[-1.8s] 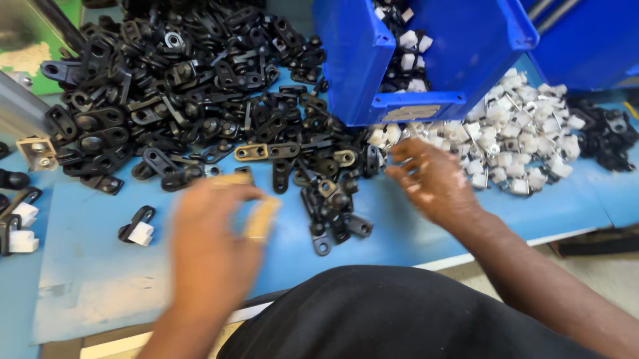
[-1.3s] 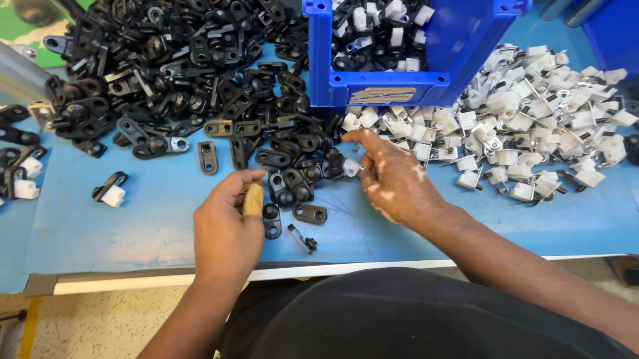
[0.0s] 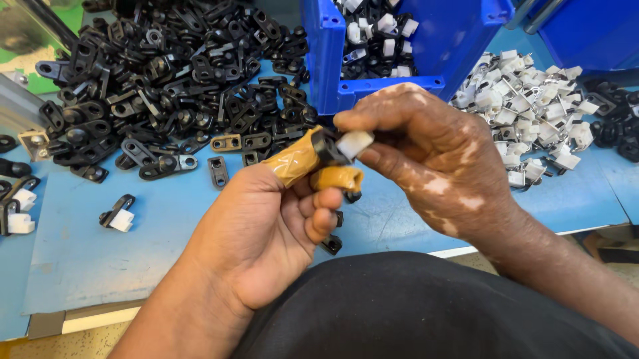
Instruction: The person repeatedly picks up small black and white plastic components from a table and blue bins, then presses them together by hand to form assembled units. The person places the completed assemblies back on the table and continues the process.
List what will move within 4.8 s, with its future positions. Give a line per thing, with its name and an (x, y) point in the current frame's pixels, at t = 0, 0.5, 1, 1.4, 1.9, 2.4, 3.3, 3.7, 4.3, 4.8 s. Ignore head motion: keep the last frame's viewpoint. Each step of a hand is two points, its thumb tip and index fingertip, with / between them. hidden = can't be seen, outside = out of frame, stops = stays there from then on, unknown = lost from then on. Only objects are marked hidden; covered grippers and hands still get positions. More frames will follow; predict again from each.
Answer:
black plastic link with knob: (329, 147) hidden hidden (371, 139) hidden hidden (185, 196) stops
white block with metal tab: (354, 144) hidden hidden hidden hidden hidden (194, 199) (197, 204) stops
black plastic link with knob: (330, 243) (330, 243) (330, 243) (330, 243) (330, 243) (330, 243) (330, 243) (326, 209) (359, 153) (372, 138)
white block with metal tab: hidden hidden hidden hidden hidden hidden (466, 164) (462, 175) (391, 116) (371, 94)
left hand: (304, 145)/(330, 151) (337, 157)/(334, 97) (345, 123)/(337, 102) (367, 92)/(343, 57) (342, 105)/(332, 76) (344, 103)/(349, 81) (202, 201)/(186, 182) (329, 220)/(324, 205) (333, 136)/(354, 141) (354, 121)/(348, 96)
right hand: (368, 160)/(362, 130) (375, 137)/(368, 94) (383, 131)/(408, 89) (384, 124)/(390, 88) (363, 169)/(371, 131) (356, 182)/(396, 115) (447, 172)/(457, 154) (451, 189)/(450, 178) (389, 130)/(391, 99) (374, 117)/(371, 106)

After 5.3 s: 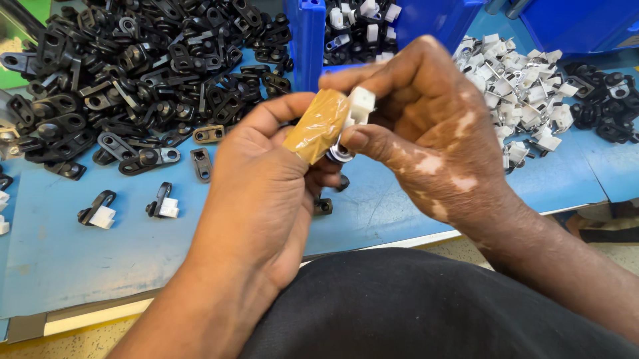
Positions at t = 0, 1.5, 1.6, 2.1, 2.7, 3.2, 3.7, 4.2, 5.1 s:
black plastic link with knob: (340, 148) (356, 106) (356, 94) (349, 87) (308, 148) (57, 203) stops
white block with metal tab: (360, 106) (365, 128) (363, 121) (351, 118) (319, 157) (38, 207) stops
black plastic link with knob: hidden hidden hidden hidden hidden hidden (331, 144) (360, 110) (374, 70)
white block with metal tab: hidden hidden hidden hidden hidden (406, 133) (398, 133) (404, 96) (385, 35)
left hand: (328, 107)/(324, 92) (344, 108)/(334, 64) (353, 86)/(346, 49) (322, 89)/(319, 72) (280, 164)/(280, 138) (296, 203)/(290, 179) (304, 151)/(319, 137) (325, 123)/(348, 138) (339, 116)/(348, 55)
right hand: (350, 140)/(371, 98) (359, 156)/(391, 98) (357, 144)/(391, 93) (335, 156)/(371, 95) (295, 191)/(310, 141) (392, 142)/(400, 122) (388, 142)/(399, 122) (387, 120)/(383, 98) (378, 72)/(374, 50)

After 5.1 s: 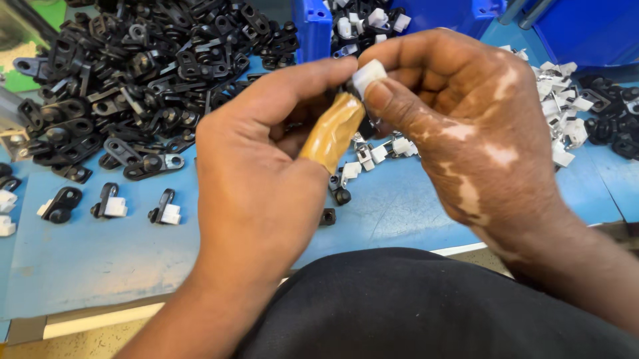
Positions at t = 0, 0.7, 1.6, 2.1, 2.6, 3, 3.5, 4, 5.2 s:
black plastic link with knob: hidden hidden hidden hidden hidden (123, 188) (108, 220) stops
white block with metal tab: hidden hidden hidden hidden hidden (137, 206) (112, 231) stops
black plastic link with knob: (327, 216) (327, 216) (327, 216) (327, 216) (327, 216) (327, 216) (334, 198) (342, 173) (346, 179)
white block with metal tab: hidden hidden hidden hidden hidden hidden (390, 152) (365, 157) (354, 156)
left hand: (336, 139)/(345, 79) (231, 180)/(225, 151) (307, 135)/(290, 64) (345, 63)/(333, 27) (329, 129)/(320, 86) (137, 185)/(118, 184) (329, 204)/(315, 183) (322, 175)/(339, 156) (328, 150)/(324, 129)
right hand: (375, 96)/(372, 73) (227, 165)/(256, 95) (355, 86)/(361, 68) (357, 124)/(377, 84) (339, 157)/(391, 108) (368, 210)/(375, 192) (385, 160)/(370, 144) (367, 175)/(359, 140) (328, 191)/(349, 129)

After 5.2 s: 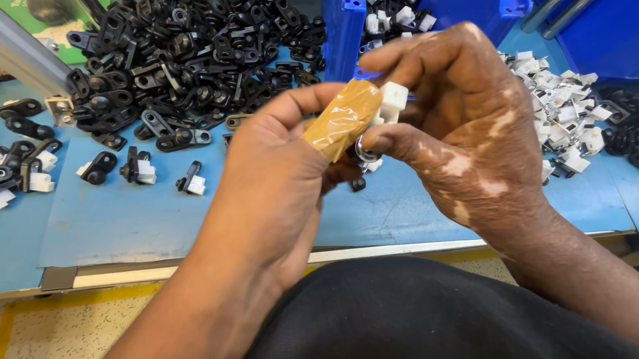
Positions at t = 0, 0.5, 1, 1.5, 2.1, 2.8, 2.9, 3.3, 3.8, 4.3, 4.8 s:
black plastic link with knob: (366, 148) (377, 110) (212, 180) hidden hidden outside hidden (374, 38) (261, 144) (204, 197) (204, 197)
white block with metal tab: (390, 102) (422, 76) (432, 46) (187, 155) (359, 89) (406, 62) (412, 48) (380, 79) (245, 160) (174, 202) (174, 202)
black plastic link with knob: (300, 209) (300, 209) (300, 209) (300, 209) (300, 209) (300, 209) (300, 209) (300, 209) (300, 209) (304, 206) (350, 148)
white block with metal tab: hidden hidden hidden hidden hidden hidden hidden hidden hidden (429, 123) (383, 113)
left hand: (364, 96)/(359, 80) (350, 97)/(351, 78) (337, 78)/(328, 51) (69, 238)/(31, 193) (284, 105)/(266, 81) (375, 17)/outside (371, 24)/outside (338, 72)/(338, 49) (152, 164)/(148, 139) (306, 202)/(287, 190) (341, 149)/(346, 128)
right hand: (364, 128)/(390, 71) (404, 107)/(426, 66) (385, 54)/(397, 62) (163, 191)/(139, 159) (332, 131)/(339, 76) (398, 98)/(428, 57) (400, 81)/(444, 31) (366, 111)/(412, 65) (401, 157)/(401, 132) (426, 129)/(422, 119) (386, 125)/(384, 96)

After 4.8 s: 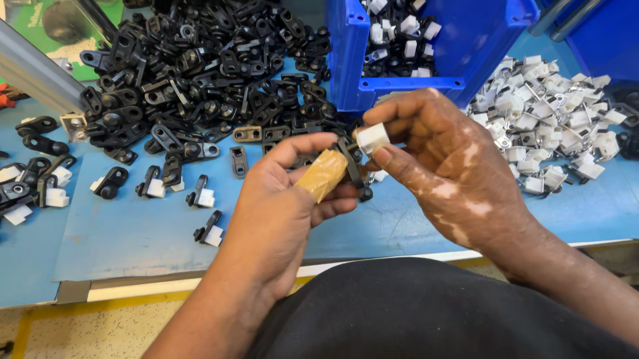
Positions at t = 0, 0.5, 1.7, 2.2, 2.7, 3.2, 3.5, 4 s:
black plastic link with knob: (350, 163) (345, 145) (354, 128) (344, 119) (343, 69) (343, 123) (337, 153) (326, 107)
white block with metal tab: (372, 138) (371, 137) (365, 100) (350, 96) (347, 82) (345, 105) (339, 126) (322, 103)
left hand: (334, 172)/(338, 151) (328, 137)/(348, 145) (329, 112)/(334, 98) (301, 99)/(317, 95) (353, 95)/(326, 64) (305, 134)/(305, 110) (325, 104)/(320, 75) (274, 118)/(274, 83)
right hand: (375, 150)/(373, 121) (379, 142)/(369, 114) (374, 111)/(367, 82) (366, 102)/(362, 73) (359, 83)/(344, 61) (364, 128)/(367, 77) (330, 142)/(351, 85) (329, 119)/(355, 80)

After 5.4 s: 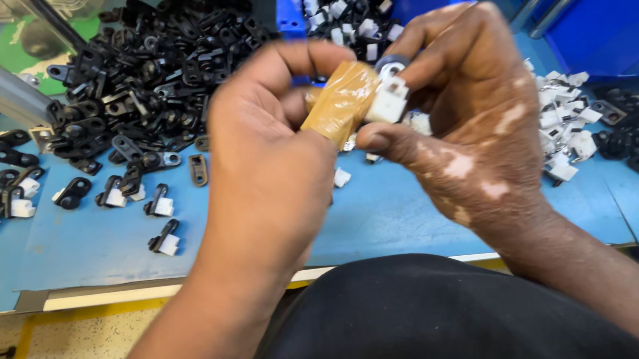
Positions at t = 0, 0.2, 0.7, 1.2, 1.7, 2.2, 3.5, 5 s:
black plastic link with knob: (155, 199) (155, 199) (155, 199) (131, 188) (111, 178) (112, 171) stops
white block with metal tab: (164, 206) (164, 206) (138, 197) (117, 189) (98, 182) stops
black plastic link with knob: (131, 181) (131, 181) (131, 181) (131, 181) (88, 158) (98, 151) stops
white block with metal tab: (138, 193) (138, 193) (138, 193) (107, 173) (81, 155) (92, 144) stops
black plastic link with knob: (163, 236) (163, 236) (143, 229) (126, 223) (111, 217) (111, 209) stops
black plastic link with knob: hidden hidden hidden (79, 173) (45, 201) stops
white block with metal tab: hidden hidden hidden (78, 162) (41, 185) (36, 199) stops
black plastic link with knob: (255, 187) (255, 187) (255, 187) (255, 187) (255, 187) (258, 181) (292, 174) (309, 115)
white block with metal tab: (341, 177) (341, 177) (341, 177) (341, 177) (341, 177) (345, 161) (295, 108) (237, 60)
black and white assembled unit: (112, 193) (112, 193) (112, 193) (112, 193) (84, 176) (84, 170) stops
left hand: (377, 74)/(372, 26) (359, 62)/outside (241, 101)/(279, 103) (198, 210)/(174, 178) (77, 201)/(63, 190) (262, 188)/(240, 169) (263, 143)/(278, 132) (270, 77)/(280, 49)
right hand: (362, 141)/(417, 76) (380, 132)/(437, 40) (284, 149)/(313, 57) (313, 192)/(323, 158) (368, 165)/(375, 152) (346, 175)/(358, 161) (312, 134)/(314, 102) (279, 92)/(310, 45)

